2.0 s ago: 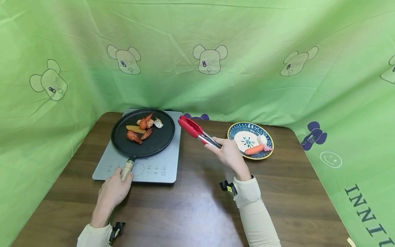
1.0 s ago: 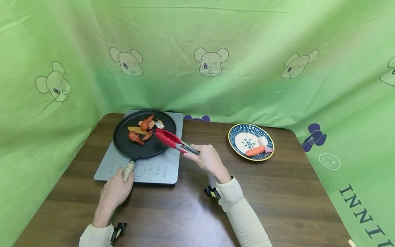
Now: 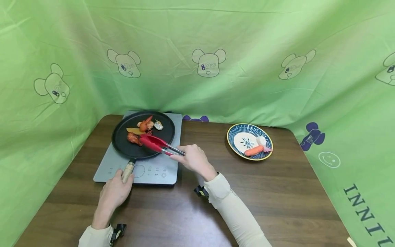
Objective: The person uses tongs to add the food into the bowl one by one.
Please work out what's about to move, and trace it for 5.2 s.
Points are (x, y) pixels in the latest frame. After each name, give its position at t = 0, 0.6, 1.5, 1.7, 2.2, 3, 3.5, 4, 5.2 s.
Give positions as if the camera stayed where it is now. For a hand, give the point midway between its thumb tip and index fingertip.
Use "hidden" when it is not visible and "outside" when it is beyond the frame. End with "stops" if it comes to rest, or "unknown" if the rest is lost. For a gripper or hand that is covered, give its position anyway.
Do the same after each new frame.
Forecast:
red-tipped metal tongs: (163, 148) (154, 151) (160, 141) (160, 141) (159, 143) (166, 139) (184, 134) (203, 135) (243, 135)
magenta sweet potato piece: (151, 141) (143, 147) (149, 136) (148, 136) (148, 138) stops
right hand: (175, 156) (167, 158) (171, 148) (171, 149) (170, 150) (176, 148) (194, 143) (214, 143) (253, 143)

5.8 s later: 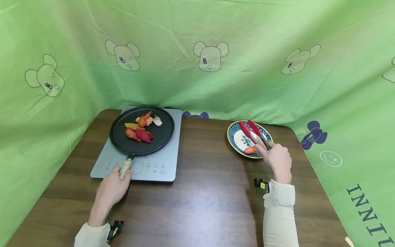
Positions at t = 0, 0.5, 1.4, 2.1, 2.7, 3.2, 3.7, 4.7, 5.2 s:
red-tipped metal tongs: (256, 136) (264, 141) (272, 147) (272, 145) (269, 142) (269, 138) (269, 134) (257, 132) (254, 134)
white and pink toy squid: (264, 140) (264, 140) (264, 140) (264, 140) (263, 136) (263, 131) (262, 126) (248, 122) (240, 126)
right hand: (267, 144) (273, 152) (284, 159) (283, 157) (280, 151) (280, 144) (280, 142) (267, 139) (263, 141)

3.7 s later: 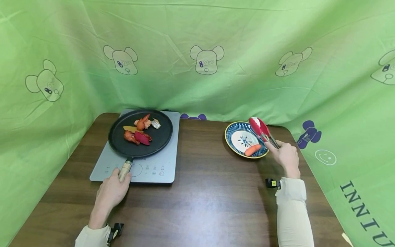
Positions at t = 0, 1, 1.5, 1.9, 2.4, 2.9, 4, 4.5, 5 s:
red-tipped metal tongs: (265, 134) (253, 132) (250, 135) (250, 131) (239, 128) (227, 127) (203, 127) (192, 129) (185, 127)
white and pink toy squid: (258, 126) (244, 123) (236, 127) (234, 121) (223, 119) (209, 117) (185, 119) (172, 122) (167, 121)
right hand: (275, 142) (263, 139) (260, 141) (259, 139) (247, 138) (234, 140) (212, 139) (201, 139) (194, 136)

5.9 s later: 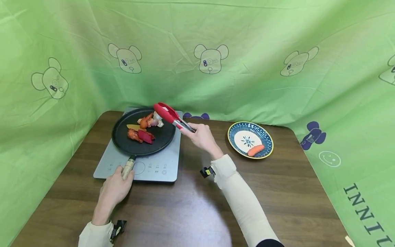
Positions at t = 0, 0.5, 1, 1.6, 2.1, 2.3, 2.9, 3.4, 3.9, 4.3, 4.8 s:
red-tipped metal tongs: (175, 120) (170, 118) (166, 117) (158, 117) (155, 117) (155, 117) (154, 118) (155, 118) (158, 117) (169, 118) (197, 119)
white and pink toy squid: (157, 116) (153, 115) (149, 115) (142, 115) (139, 115) (139, 115) (139, 117) (142, 115) stops
right hand: (184, 129) (180, 126) (175, 126) (167, 127) (163, 127) (163, 126) (159, 126) (163, 127) (169, 127) (182, 128) (207, 127)

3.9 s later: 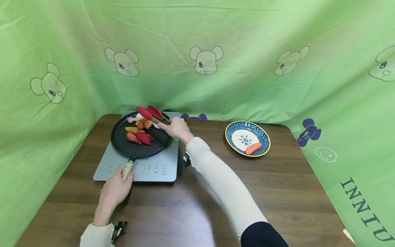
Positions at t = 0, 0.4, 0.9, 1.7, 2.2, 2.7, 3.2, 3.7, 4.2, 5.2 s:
red-tipped metal tongs: (156, 118) (167, 118) (194, 119) (229, 135) (246, 138) (267, 146) (276, 147) (273, 148) (269, 149) (265, 148)
right hand: (167, 128) (180, 128) (204, 126) (242, 141) (263, 151) (282, 155) (292, 151) (287, 151) (282, 153) (279, 158)

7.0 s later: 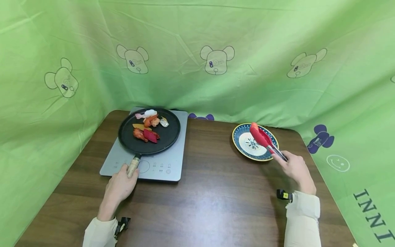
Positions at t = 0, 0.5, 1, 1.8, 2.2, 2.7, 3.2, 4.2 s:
red-tipped metal tongs: (270, 146) (258, 143) (247, 140) (230, 139) (222, 138) (215, 139) (209, 139) (193, 139)
orange sausage: (257, 132) (245, 128) (234, 124) (214, 123) (206, 123) (199, 124) (193, 126) (177, 126)
right hand: (281, 156) (269, 154) (257, 152) (240, 150) (231, 149) (223, 148) (218, 149) (202, 148)

